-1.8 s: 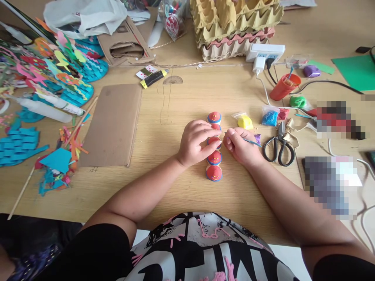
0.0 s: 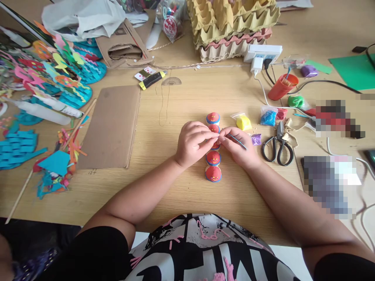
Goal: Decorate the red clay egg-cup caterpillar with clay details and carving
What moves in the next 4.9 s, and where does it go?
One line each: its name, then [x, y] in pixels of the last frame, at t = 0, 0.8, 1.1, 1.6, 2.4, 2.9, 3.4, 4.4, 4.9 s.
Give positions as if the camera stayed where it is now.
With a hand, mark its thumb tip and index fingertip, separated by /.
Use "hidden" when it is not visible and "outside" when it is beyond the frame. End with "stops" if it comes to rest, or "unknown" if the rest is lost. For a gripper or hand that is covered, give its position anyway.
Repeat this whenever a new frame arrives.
left hand: [216, 137]/[218, 137] [212, 129]/[214, 129] [212, 128]/[214, 128] [200, 123]/[207, 131] [217, 137]/[219, 135] [216, 136]/[218, 136] [215, 135]/[216, 135] [215, 137]/[217, 138] [213, 133]/[214, 134]

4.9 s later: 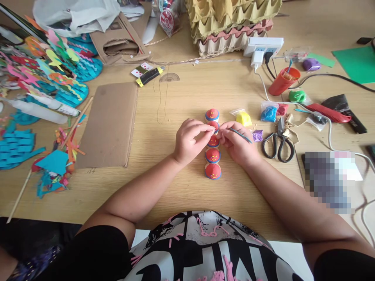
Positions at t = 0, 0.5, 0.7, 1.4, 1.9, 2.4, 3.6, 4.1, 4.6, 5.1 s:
blue sculpting tool: [237, 133] [243, 129] [242, 129] [239, 134] [236, 137] [245, 136] [239, 134] stops
left hand: [212, 130]/[213, 131] [213, 131]/[214, 132] [213, 131]/[214, 132] [213, 131]/[214, 132] [214, 132]/[216, 132] [215, 132]/[215, 131] [206, 121]/[205, 126] [209, 124]/[205, 126] stops
right hand: [220, 130]/[220, 130] [227, 132]/[231, 128] [225, 129]/[231, 126] [232, 120]/[234, 123] [216, 134]/[217, 136] [223, 128]/[228, 137] [220, 125]/[222, 132] stops

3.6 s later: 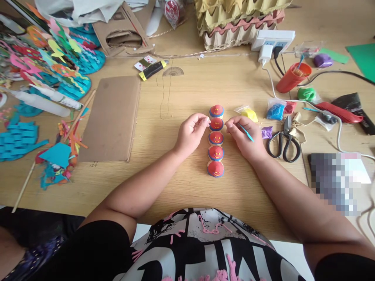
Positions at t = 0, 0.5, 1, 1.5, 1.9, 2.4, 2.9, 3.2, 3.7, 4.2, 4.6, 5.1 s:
blue sculpting tool: [245, 131] [246, 130] [244, 131] [244, 131] [243, 130] [245, 131] [240, 131] [240, 131] [234, 132] stops
right hand: [226, 122]/[227, 129] [228, 121]/[230, 130] [224, 123]/[228, 130] [227, 122]/[228, 129] [227, 120]/[227, 128] [229, 119]/[232, 131] [224, 120]/[226, 127] [224, 121]/[225, 127] [215, 124]/[222, 129] [213, 124]/[222, 129] stops

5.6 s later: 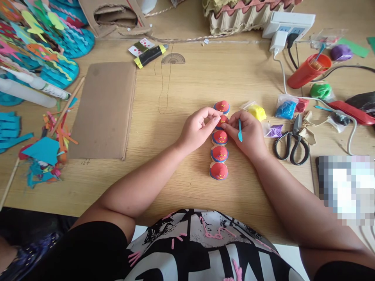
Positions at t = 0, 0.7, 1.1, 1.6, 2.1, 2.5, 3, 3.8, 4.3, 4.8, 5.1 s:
blue sculpting tool: [240, 129] [251, 125] [246, 129] [244, 132] [244, 133] [245, 132] [244, 133] [245, 132] [243, 131] [253, 128] [252, 126]
left hand: [223, 115]/[220, 118] [220, 115]/[216, 118] [220, 120]/[215, 122] [219, 119]/[215, 121] [218, 121]/[215, 124] [219, 123]/[215, 125] [221, 124]/[216, 126] [208, 117]/[211, 117] [208, 122]/[214, 114] [216, 113]/[216, 111] [222, 109]/[224, 121]
right hand: [216, 124]/[230, 126] [232, 115]/[235, 122] [227, 119]/[229, 121] [230, 119]/[221, 117] [229, 119]/[220, 117] [229, 119]/[220, 117] [229, 119]/[220, 118] [230, 121]/[224, 121] [228, 130]/[232, 127] [232, 128]/[242, 123] [233, 124]/[238, 123]

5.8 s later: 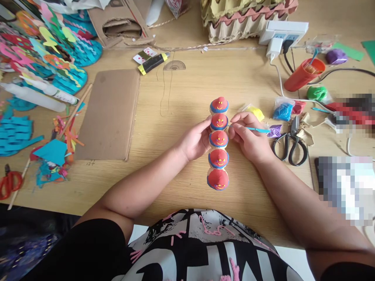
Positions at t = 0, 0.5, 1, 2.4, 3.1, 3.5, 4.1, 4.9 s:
blue sculpting tool: [250, 128] [250, 127] [247, 127] [244, 122] [243, 122] [243, 122] [244, 122] [248, 120]
left hand: [213, 111]/[218, 121] [213, 107]/[220, 124] [215, 112]/[220, 123] [217, 117]/[220, 122] stops
right hand: [231, 123]/[233, 124] [232, 120]/[239, 129] [231, 122]/[236, 128] [231, 122]/[236, 124] [231, 121]/[236, 125] [231, 121]/[237, 124] [231, 120]/[237, 124] [238, 117]/[243, 123]

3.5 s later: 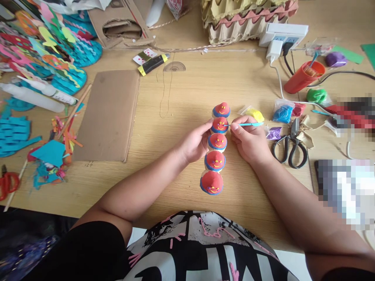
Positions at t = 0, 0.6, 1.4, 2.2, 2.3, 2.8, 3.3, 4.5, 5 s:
right hand: [231, 123]/[237, 127] [231, 123]/[237, 126] [238, 119]/[243, 125] [227, 128]/[234, 133] stops

